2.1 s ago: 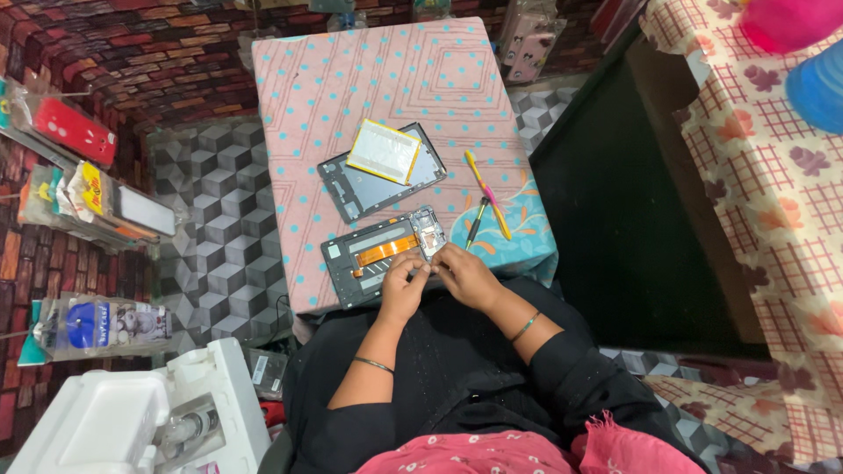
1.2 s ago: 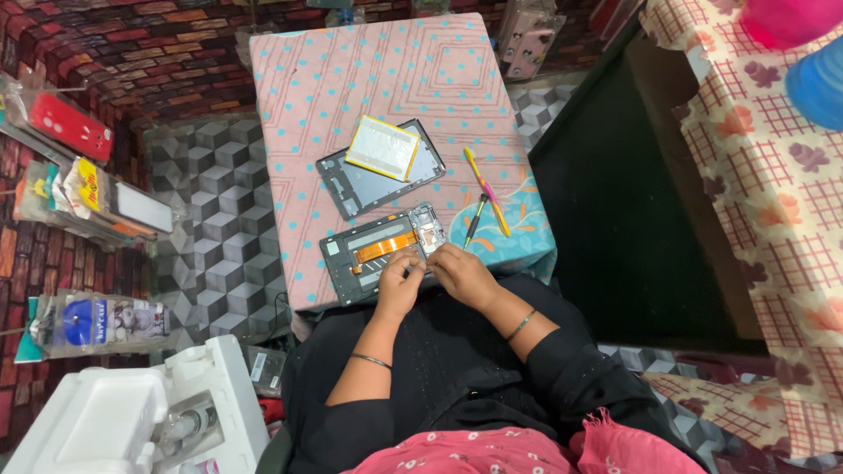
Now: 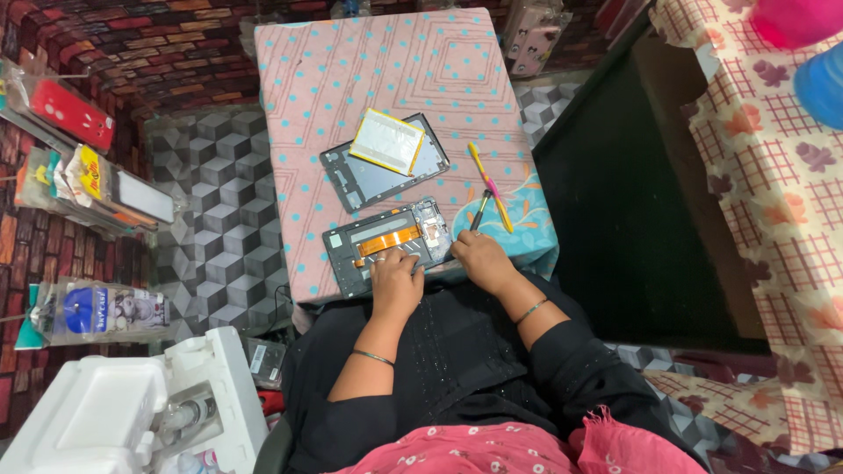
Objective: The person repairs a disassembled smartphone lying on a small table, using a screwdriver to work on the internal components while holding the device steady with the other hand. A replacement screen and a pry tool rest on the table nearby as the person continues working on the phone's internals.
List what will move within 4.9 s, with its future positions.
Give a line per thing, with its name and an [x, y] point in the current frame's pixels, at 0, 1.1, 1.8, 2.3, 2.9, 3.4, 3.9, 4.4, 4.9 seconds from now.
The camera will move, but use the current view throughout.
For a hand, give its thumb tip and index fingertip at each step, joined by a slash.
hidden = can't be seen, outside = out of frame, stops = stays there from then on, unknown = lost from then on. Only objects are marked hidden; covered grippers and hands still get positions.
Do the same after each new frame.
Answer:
black and yellow precision screwdriver: [478, 215] [478, 215] [478, 215] [478, 215] [470, 218] [479, 237] [476, 240] stops
left hand: [422, 269]/[418, 259] [422, 270]/[418, 260] [422, 270]/[418, 260] [421, 271]/[417, 261] [425, 280]/[419, 258] [443, 285]/[441, 256] stops
right hand: [458, 256]/[457, 253] [461, 257]/[456, 253] [460, 257]/[458, 256] [476, 235]/[474, 228] [465, 223]/[482, 197] [470, 246]/[473, 235] [466, 248]/[468, 240] stops

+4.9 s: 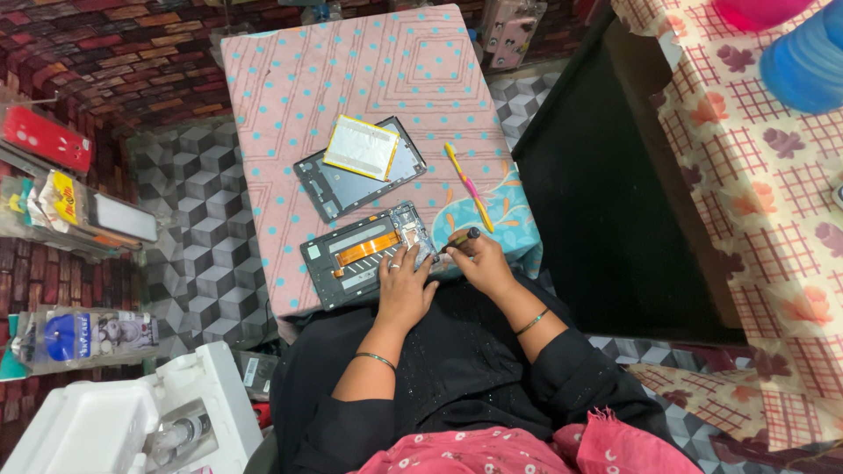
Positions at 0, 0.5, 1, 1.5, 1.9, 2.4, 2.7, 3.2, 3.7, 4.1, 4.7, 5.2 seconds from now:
right hand: [450, 250]/[451, 240] [449, 251]/[451, 239] [449, 249]/[452, 238] [450, 249]/[453, 241] [448, 249]/[449, 236] [443, 249]/[453, 218] [444, 249]/[453, 220] [444, 249]/[452, 221] [445, 248]/[450, 222] [445, 247]/[455, 221] stops

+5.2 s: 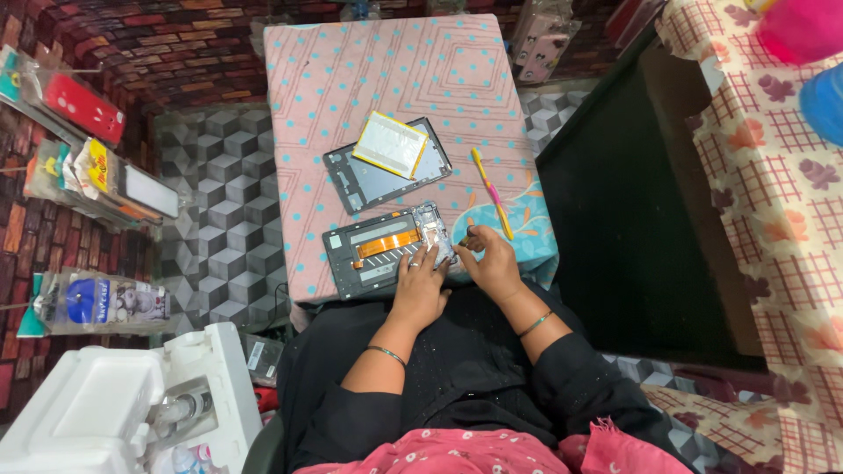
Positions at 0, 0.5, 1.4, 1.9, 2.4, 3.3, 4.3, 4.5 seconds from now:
left hand: [446, 294]/[447, 261] [447, 295]/[447, 261] [417, 275]/[405, 245] stops

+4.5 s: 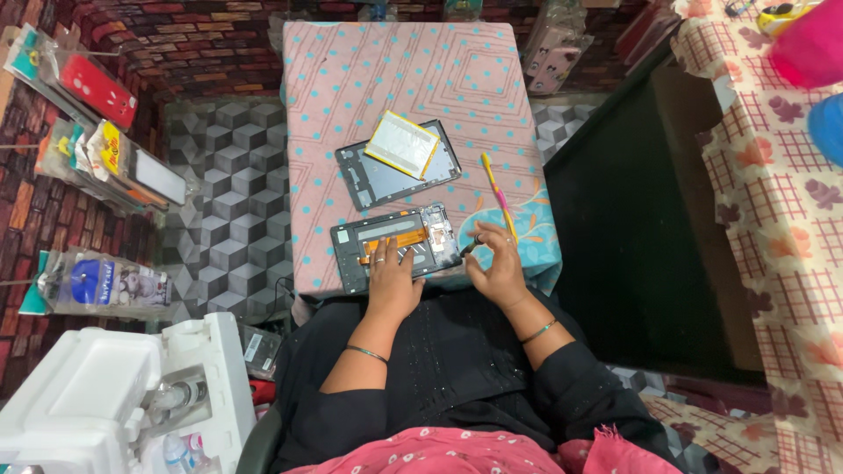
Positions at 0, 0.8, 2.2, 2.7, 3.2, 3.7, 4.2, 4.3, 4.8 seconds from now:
black and yellow precision screwdriver: [470, 248] [466, 246] [469, 249] [468, 246] [465, 248] [466, 248] [471, 247] [490, 238] [475, 248]
right hand: [469, 254]/[483, 237] [466, 256]/[475, 240] [469, 256]/[480, 239] [467, 255]/[479, 239] [463, 257]/[473, 240] [462, 257]/[475, 240] [465, 255]/[483, 239] [485, 244]/[510, 231] [471, 254]/[491, 239]

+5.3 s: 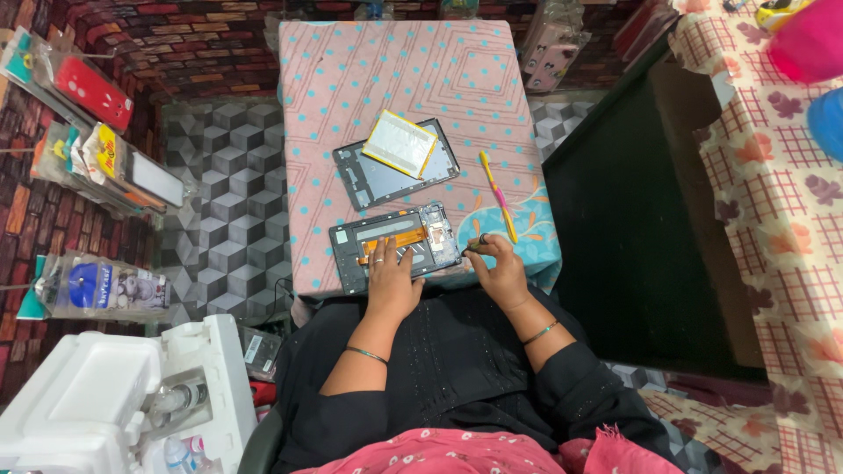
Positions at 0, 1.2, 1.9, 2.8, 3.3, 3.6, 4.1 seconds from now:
black and yellow precision screwdriver: [473, 246] [473, 247] [471, 249] [470, 245] [465, 250] [479, 222] [453, 183]
left hand: [421, 280]/[409, 249] [421, 280]/[409, 250] [421, 280]/[409, 249] [418, 280]/[407, 249] [420, 281]/[410, 250] [428, 284]/[422, 258] [426, 282]/[421, 269]
right hand: [469, 254]/[488, 237] [471, 253]/[490, 240] [467, 256]/[485, 241] [459, 251]/[478, 236] [458, 257]/[468, 243] [473, 230]/[487, 221] [450, 179]/[478, 170]

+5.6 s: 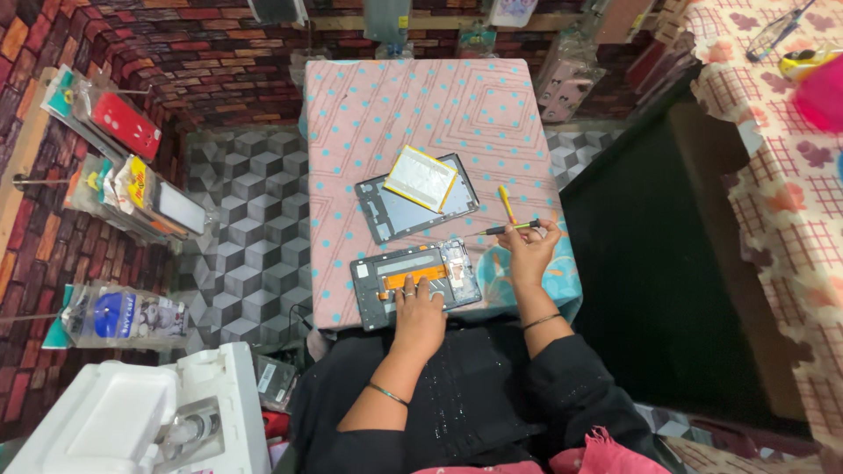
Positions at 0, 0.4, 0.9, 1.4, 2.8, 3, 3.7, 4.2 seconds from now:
black and yellow precision screwdriver: [507, 229] [501, 232] [501, 232] [501, 232] [497, 231] [494, 233] [483, 237] [479, 239]
left hand: [444, 315]/[437, 300] [438, 313]/[434, 303] [438, 313]/[433, 303] [438, 313]/[434, 303] [439, 315]/[433, 303] [453, 310]/[437, 291] [468, 280]/[455, 245] [470, 280]/[451, 243]
right hand: [507, 223]/[538, 215] [500, 227]/[530, 218] [502, 227]/[529, 220] [502, 227]/[530, 219] [497, 228]/[525, 219] [493, 230]/[521, 220] [482, 237]/[505, 225] [478, 241]/[500, 229]

